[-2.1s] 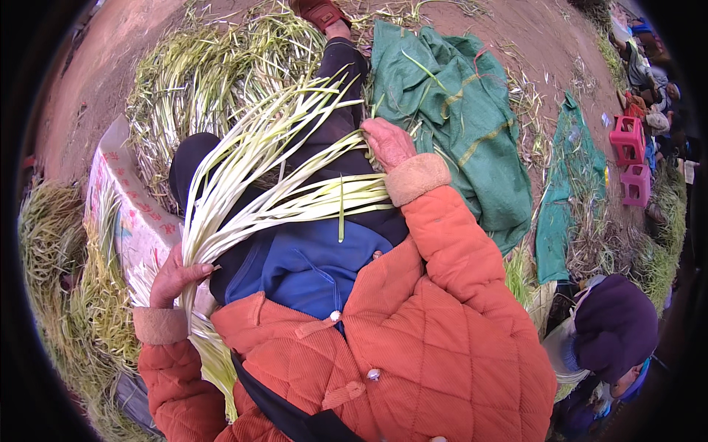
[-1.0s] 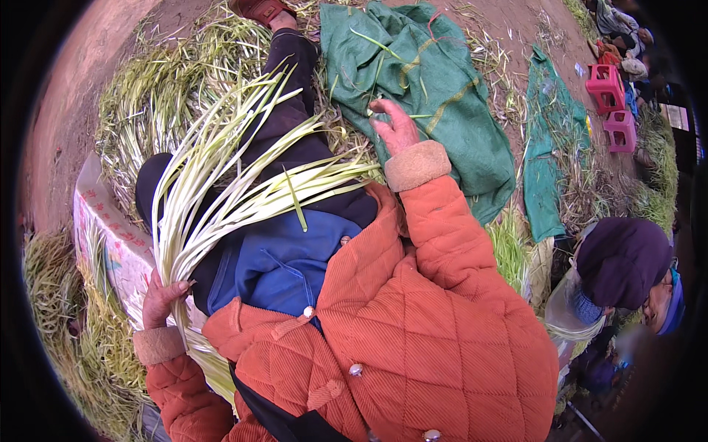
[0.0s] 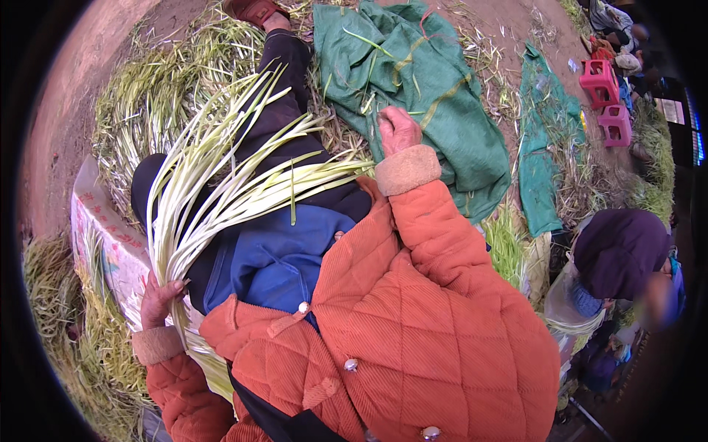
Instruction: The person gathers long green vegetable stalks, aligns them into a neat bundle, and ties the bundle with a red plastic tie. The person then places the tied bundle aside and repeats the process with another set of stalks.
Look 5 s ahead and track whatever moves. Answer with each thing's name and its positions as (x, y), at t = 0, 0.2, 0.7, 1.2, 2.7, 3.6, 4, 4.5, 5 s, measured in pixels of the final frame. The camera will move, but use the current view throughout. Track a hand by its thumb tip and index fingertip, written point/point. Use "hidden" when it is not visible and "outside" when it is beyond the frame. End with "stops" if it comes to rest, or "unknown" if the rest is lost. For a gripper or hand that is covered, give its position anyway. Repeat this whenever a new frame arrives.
bundle of pale green stalks: (219, 190) (207, 186) (209, 188) (204, 194) (239, 192) (250, 184) (247, 192) (257, 192) (232, 183)
left hand: (178, 283)/(171, 260) (168, 281)/(165, 256) (175, 277)/(170, 261) (176, 277)/(173, 255) (204, 216)/(203, 181) (210, 218)/(206, 185) (212, 216)/(209, 184) (216, 216)/(212, 186) (213, 201)/(209, 174)
right hand: (377, 129)/(374, 119) (364, 182)/(353, 167) (354, 181)/(351, 173) (398, 134)/(402, 132) (275, 144)/(279, 138) (384, 79)/(388, 74) (282, 143)/(287, 132) (324, 118)/(327, 113) (291, 180)/(263, 127)

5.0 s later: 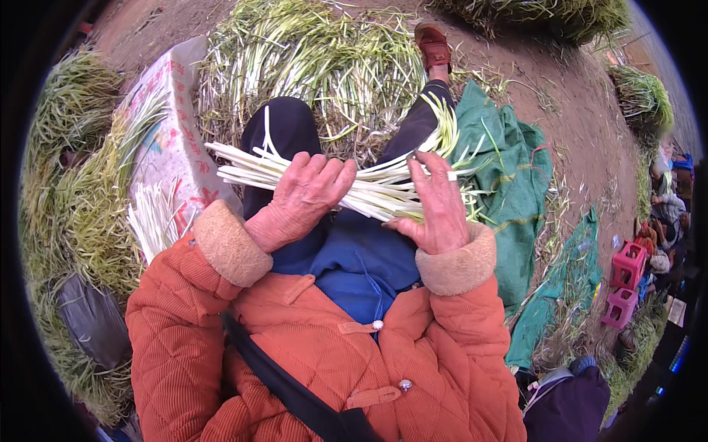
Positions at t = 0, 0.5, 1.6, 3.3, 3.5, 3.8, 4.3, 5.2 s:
bundle of pale green stalks: (360, 186) (431, 140) (451, 201) (439, 78) (82, 169) (83, 265) (139, 277) (151, 270)
left hand: (330, 185)/(347, 164) (237, 158)/(237, 140) (488, 138)/(488, 114) (407, 234)/(472, 174) (89, 264)/(140, 152) (105, 351)/(104, 306) (164, 346)/(170, 313) (169, 282)/(176, 257)
right hand: (401, 218)/(417, 167) (431, 171)/(435, 152) (413, 61)/outside unknown

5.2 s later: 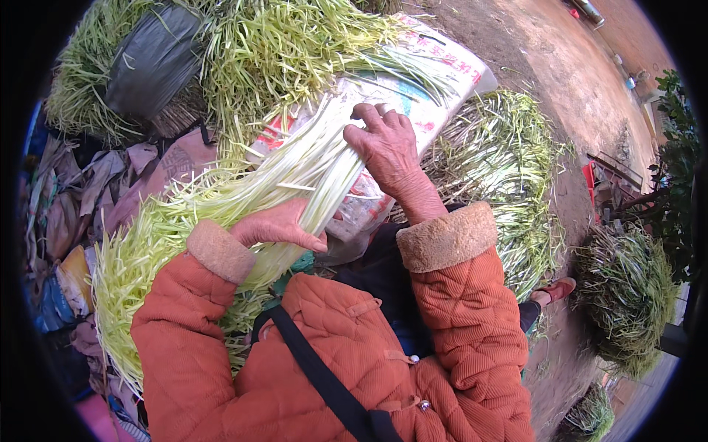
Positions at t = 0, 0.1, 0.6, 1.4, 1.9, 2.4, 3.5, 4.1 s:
bundle of pale green stalks: (310, 188) (299, 167) (307, 159) (312, 175) (291, 170) (285, 169) (281, 171) (281, 176)
left hand: (324, 233)/(334, 207) (308, 211)/(310, 180) (326, 175)/(299, 125) (334, 169)/(308, 123) (337, 169)/(312, 129) (335, 168)/(310, 127) (354, 159)/(317, 134) (352, 162)/(316, 133)
right hand: (358, 140)/(354, 133) (349, 123)/(346, 118) (351, 124)/(349, 121) (364, 188)/(368, 173) (382, 153)/(383, 144) (383, 163)/(390, 154) (368, 159)/(369, 149) (374, 170)/(378, 163)

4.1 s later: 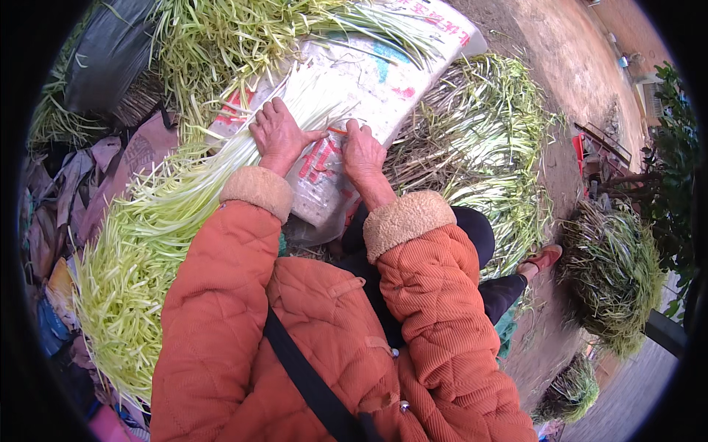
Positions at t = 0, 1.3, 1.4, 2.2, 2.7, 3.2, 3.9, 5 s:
bundle of pale green stalks: (243, 157) (225, 167) (223, 169) (236, 164) (265, 167) (266, 165) (266, 165) (261, 161)
left hand: (322, 134)/(279, 105) (319, 131)/(286, 110) (318, 133)/(288, 113) (285, 118)/(282, 116) (248, 123)/(239, 118) (253, 124)/(252, 120) (271, 96)/(267, 93) (226, 89)/(220, 79)
right hand: (346, 142)/(351, 133) (320, 128)/(321, 125) (319, 131)/(320, 128) (318, 158)/(314, 137) (315, 151)/(314, 134) (310, 146)/(313, 134) stops

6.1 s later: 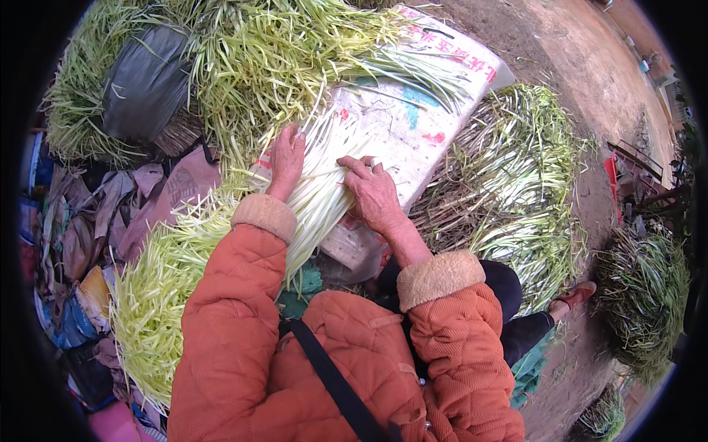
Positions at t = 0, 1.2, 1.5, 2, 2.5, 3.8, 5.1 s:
bundle of pale green stalks: (310, 204) (317, 211) (318, 209) (316, 205) (307, 205) (306, 208) (320, 217)
red plastic tie: (265, 161) (265, 161) (309, 153) (312, 139) (319, 140) (299, 114) (375, 209)
left hand: (302, 132)/(297, 128) (313, 162)/(311, 162) (320, 161)/(314, 159) (321, 142)/(318, 146) (305, 135)/(308, 140) (284, 110)/(293, 120) (339, 163)/(339, 153)
right hand: (350, 189)/(351, 182) (356, 196)/(353, 186) (354, 195)/(353, 185) (352, 209)/(351, 184) (351, 194)/(352, 185) (360, 190)/(359, 182) (353, 162)/(356, 160)

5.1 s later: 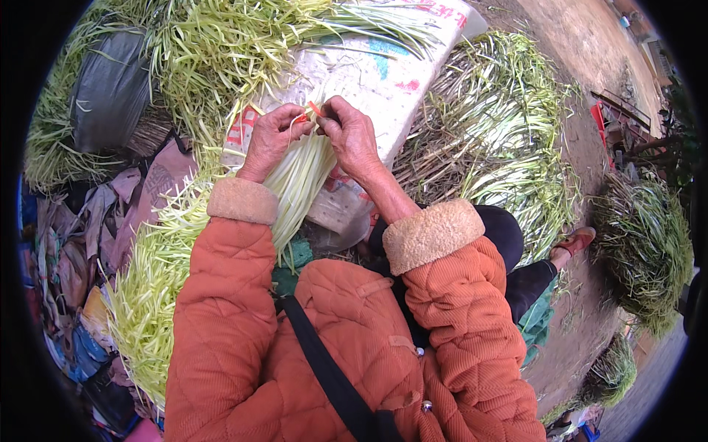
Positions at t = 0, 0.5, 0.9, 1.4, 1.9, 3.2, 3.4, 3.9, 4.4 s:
left hand: (310, 124)/(308, 114) (314, 131)/(317, 121) (312, 126)/(316, 123) (299, 116)/(300, 112) (309, 131)/(310, 115) (294, 120)/(296, 118) (294, 120)/(292, 118) (305, 124)/(300, 115) (302, 121)/(298, 114)

